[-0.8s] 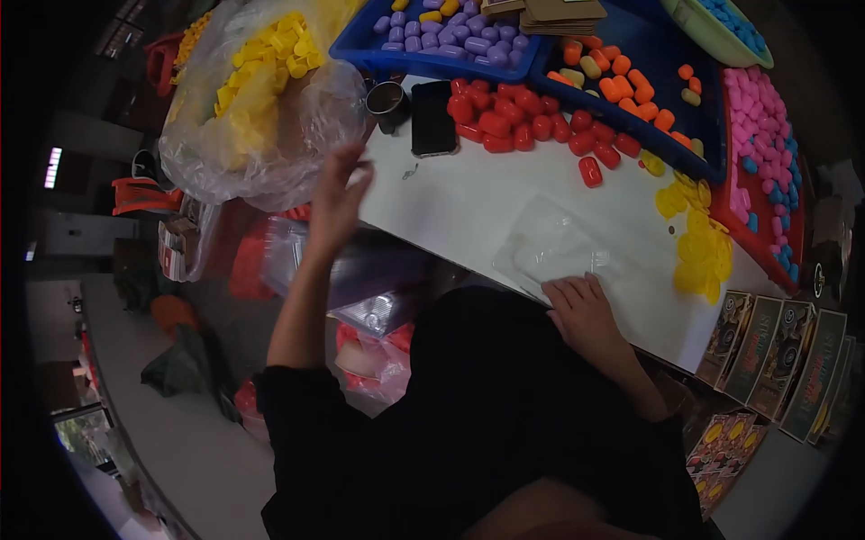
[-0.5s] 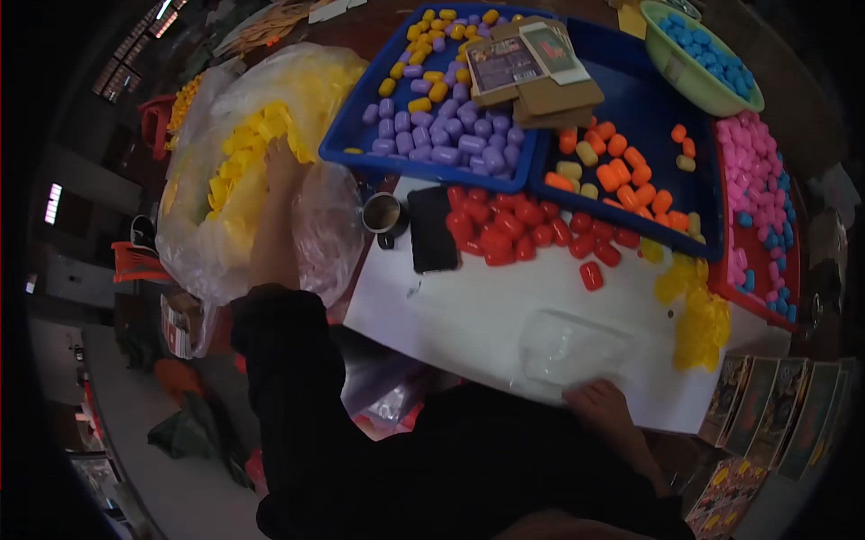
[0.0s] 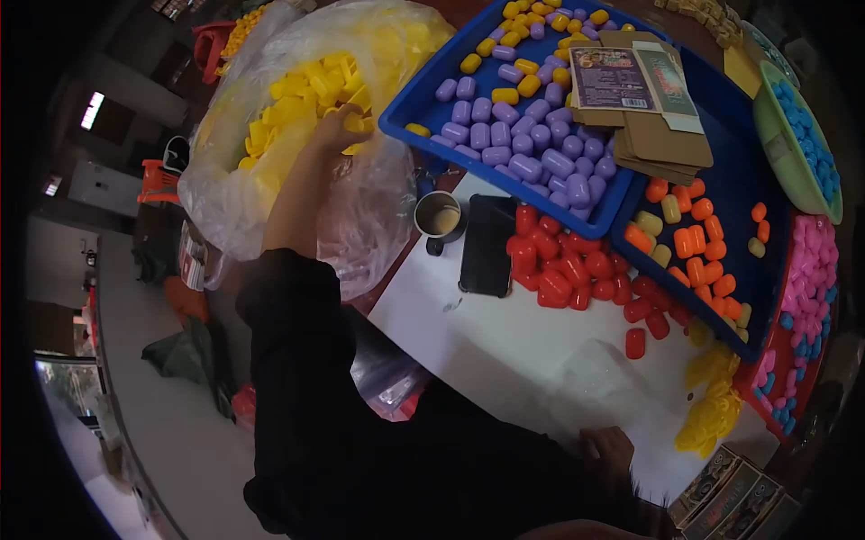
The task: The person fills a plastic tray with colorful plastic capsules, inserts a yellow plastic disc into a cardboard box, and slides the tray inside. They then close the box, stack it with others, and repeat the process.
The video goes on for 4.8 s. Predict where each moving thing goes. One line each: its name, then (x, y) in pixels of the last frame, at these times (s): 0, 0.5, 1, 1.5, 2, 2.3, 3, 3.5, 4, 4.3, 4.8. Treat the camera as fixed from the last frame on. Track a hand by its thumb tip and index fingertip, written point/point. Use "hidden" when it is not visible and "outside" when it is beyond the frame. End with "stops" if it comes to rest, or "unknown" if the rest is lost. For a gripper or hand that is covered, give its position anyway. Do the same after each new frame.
yellow plastic cup: hidden hidden hidden (299, 173) (570, 473) (583, 449) (569, 417) stops
blue capsule: (768, 382) (768, 382) (768, 382) (768, 382) (768, 382) (768, 382) (768, 382) (768, 382) (768, 382) (737, 392) (653, 409)
left hand: (366, 139)/(358, 116) (344, 176)/(337, 153) (369, 228)/(353, 186) (319, 183)/(289, 160) (587, 473)/(616, 419) (599, 447)/(605, 434) (558, 403)/(566, 401) (554, 402)/(564, 400) (556, 402)/(565, 401) (559, 404)/(567, 403) (564, 403)/(573, 399)
right hand: (585, 447)/(583, 434) (582, 440)/(584, 429) (581, 444)/(583, 433) (586, 445)/(590, 433) (553, 460)/(586, 441) (583, 438)/(613, 422) (775, 352)/(782, 344) (773, 361)/(779, 344) (769, 421)/(787, 406) (789, 364)/(808, 342) (660, 433)/(664, 413)

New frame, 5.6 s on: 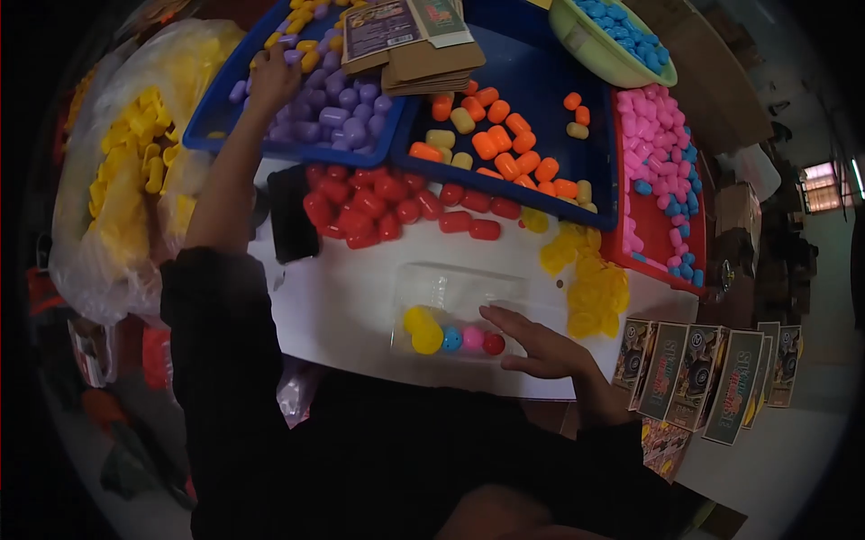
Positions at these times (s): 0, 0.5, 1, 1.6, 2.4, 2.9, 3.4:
clear plastic tray: (457, 310) (457, 310) (457, 310) (457, 310) (422, 323) (414, 318) (414, 318)
purple capsule: hidden hidden (315, 170) (458, 305) (440, 307) (430, 308) (430, 308)
yellow capsule: hidden (272, 50) (348, 131) (412, 324) stops
orange capsule: hidden hidden (480, 98) (436, 332) stops
beige capsule: (462, 120) (459, 118) (479, 203) (504, 336) (461, 339) (461, 339) hidden
printed cardboard box: (403, 24) (403, 24) hidden hidden hidden (440, 17) (623, 299)
left hand: (297, 61)/(284, 46) (289, 52)/(277, 44) (314, 138)/(342, 126) (486, 304)/(479, 293) (439, 313)/(440, 303) (401, 195)/(382, 151) (532, 326)/(571, 279)
right hand: (503, 361)/(488, 312) (453, 130)/(457, 97) (470, 113)/(482, 106) (498, 351)/(492, 322) (493, 326)/(496, 275) (473, 51)/(512, 30) (680, 313)/(685, 283)

